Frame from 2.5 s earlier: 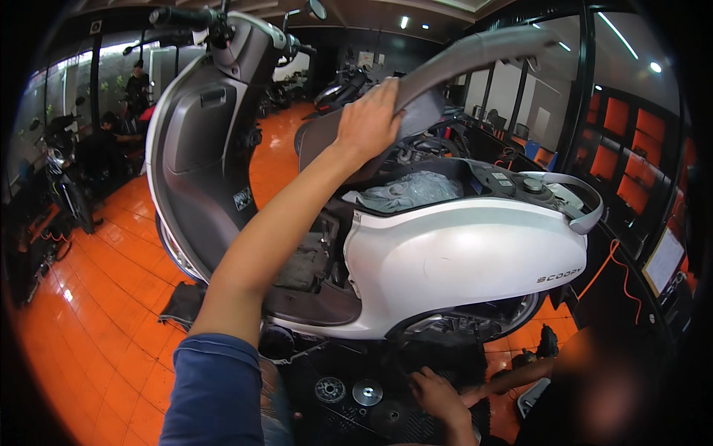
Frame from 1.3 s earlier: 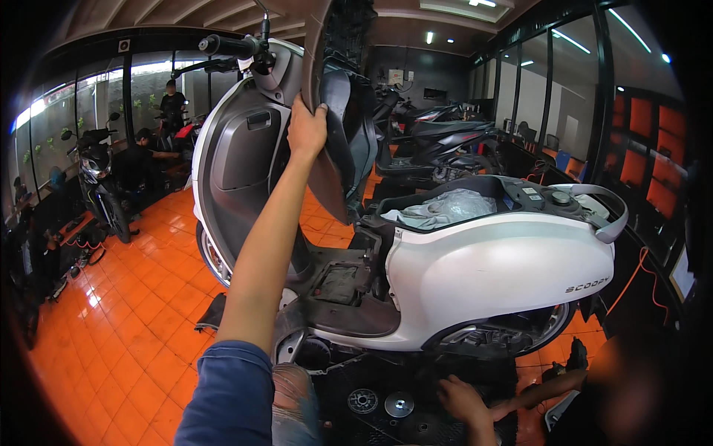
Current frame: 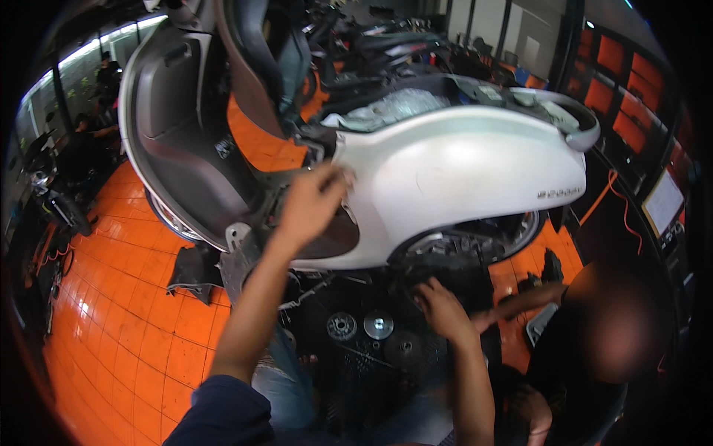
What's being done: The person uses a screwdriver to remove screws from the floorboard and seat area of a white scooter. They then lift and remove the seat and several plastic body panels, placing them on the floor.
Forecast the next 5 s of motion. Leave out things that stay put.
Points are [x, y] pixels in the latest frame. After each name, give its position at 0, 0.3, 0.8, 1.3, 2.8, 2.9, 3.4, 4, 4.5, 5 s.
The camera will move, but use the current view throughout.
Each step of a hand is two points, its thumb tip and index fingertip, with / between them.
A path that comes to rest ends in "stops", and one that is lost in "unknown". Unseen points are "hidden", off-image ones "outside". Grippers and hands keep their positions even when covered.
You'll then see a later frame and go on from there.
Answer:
green-handled screwdriver: hidden [438, 291] [444, 260] [472, 312] [433, 283] [434, 282] [429, 282] [434, 288] [436, 295] [434, 297]
silver folding passenger footpeg: [426, 248] [426, 248] [439, 249] [414, 273] [422, 286] [422, 289] [420, 288] [418, 287] [414, 281] [415, 282]
left hand: [351, 181]/[343, 180] [408, 260]/[420, 276] [398, 250]/[419, 258] [430, 287]/[440, 319] [436, 257]/[442, 253] [435, 261]/[443, 256] [432, 254]/[442, 254] [415, 254]/[434, 261] [417, 259]/[423, 272] [419, 264]/[423, 276]
right hand: [418, 301]/[417, 293] [441, 279]/[445, 261] [438, 249]/[446, 253] [513, 273]/[509, 271] [435, 293]/[438, 282] [434, 294]/[440, 279] [422, 296]/[440, 273] [425, 300]/[439, 285] [422, 306]/[441, 291] [424, 314]/[443, 283]

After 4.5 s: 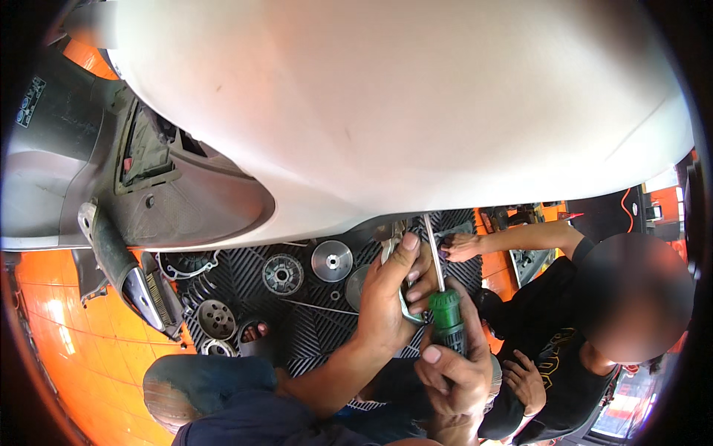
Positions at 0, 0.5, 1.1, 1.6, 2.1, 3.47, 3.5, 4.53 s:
green-handled screwdriver: [444, 310] [441, 311] [428, 284] [408, 272] [430, 295] [419, 286] [428, 292] [432, 289]
silver folding passenger footpeg: [399, 279] [399, 274] [378, 232] [376, 221] [384, 238] [379, 231] [385, 234] [390, 246]
left hand: [403, 234]/[416, 258] [408, 241]/[416, 266] [398, 217]/[408, 216] [399, 214]/[405, 216] [404, 218]/[405, 222] [401, 215]/[411, 220] stops
right hand: [428, 355]/[446, 284] [422, 342]/[456, 283] [444, 310]/[428, 274] [402, 309]/[437, 266] [427, 330]/[431, 289] [410, 322]/[447, 285] [413, 327]/[453, 289] [423, 324]/[450, 283]

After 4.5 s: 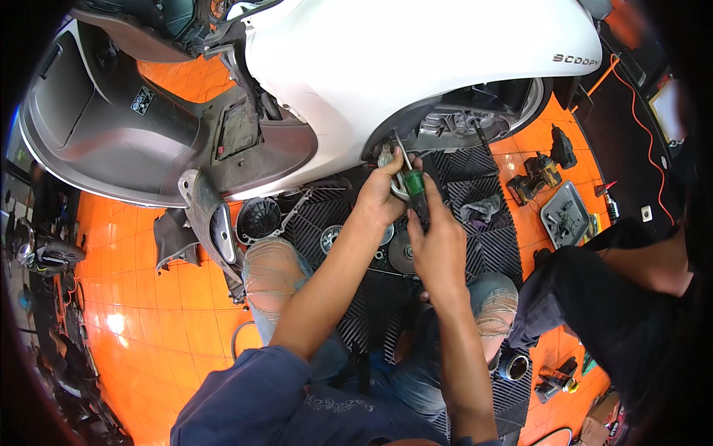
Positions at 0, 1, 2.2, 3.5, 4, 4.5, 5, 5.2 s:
green-handled screwdriver: [413, 183] [418, 181] [406, 179] [404, 193] [337, 210] [280, 188] [228, 201] [193, 219]
left hand: [396, 147]/[403, 152] [401, 146]/[409, 150] [389, 153]/[400, 158] [399, 166]/[422, 178] [331, 185]/[350, 176] [265, 169]/[276, 158] [206, 188]/[216, 172] [172, 206]/[182, 192]
right hand: [414, 213]/[426, 178] [422, 214]/[433, 179] [406, 231]/[411, 186] [414, 253]/[392, 231] [393, 141]/[406, 134] [400, 138]/[411, 131] [297, 158]/[296, 150] [222, 135]/[225, 134]

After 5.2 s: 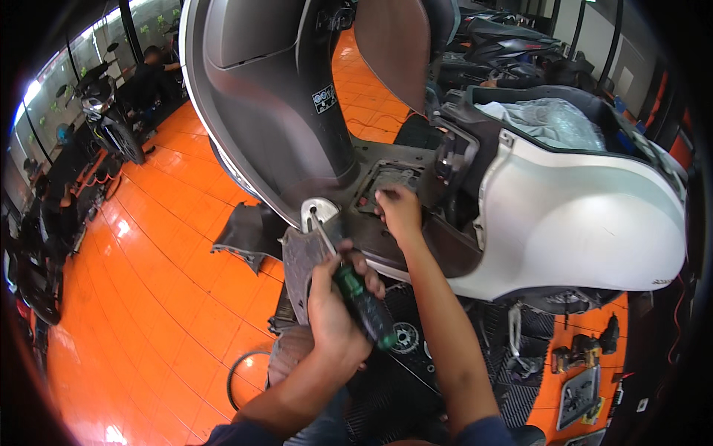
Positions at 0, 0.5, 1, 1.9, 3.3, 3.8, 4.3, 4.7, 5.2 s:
green-handled screwdriver: [350, 282] [262, 311] [289, 344] [370, 335] [340, 323] [456, 377] [496, 403] [479, 334] [485, 283]
left hand: [335, 254]/[350, 245] [246, 280]/[257, 275] [269, 307]/[288, 299] [362, 301]/[380, 294] [349, 287]/[363, 287] [472, 345]/[478, 345] [517, 382]/[510, 394] [480, 273]/[474, 268] [467, 225]/[465, 211]
right hand: [377, 193]/[377, 194] [346, 155]/[346, 153] [379, 349]/[375, 343] [483, 308]/[492, 299] [585, 426]/[581, 427] [586, 439]/[587, 433] [503, 422]/[520, 378] [466, 361]/[467, 342] [477, 305]/[494, 277]

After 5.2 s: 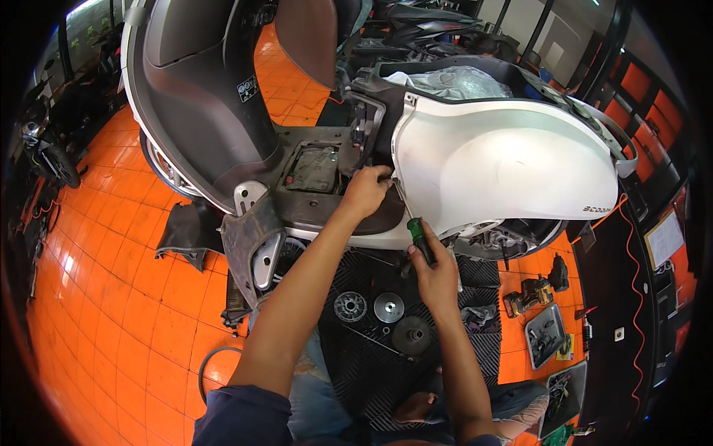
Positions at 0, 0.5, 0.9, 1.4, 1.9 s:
green-handled screwdriver: [417, 230] [414, 232] [411, 232] [407, 234] [419, 274]
right hand: [414, 250]/[425, 223] [410, 249]/[422, 225] [406, 250]/[418, 229] [401, 248]/[413, 230] [414, 291]/[427, 268]

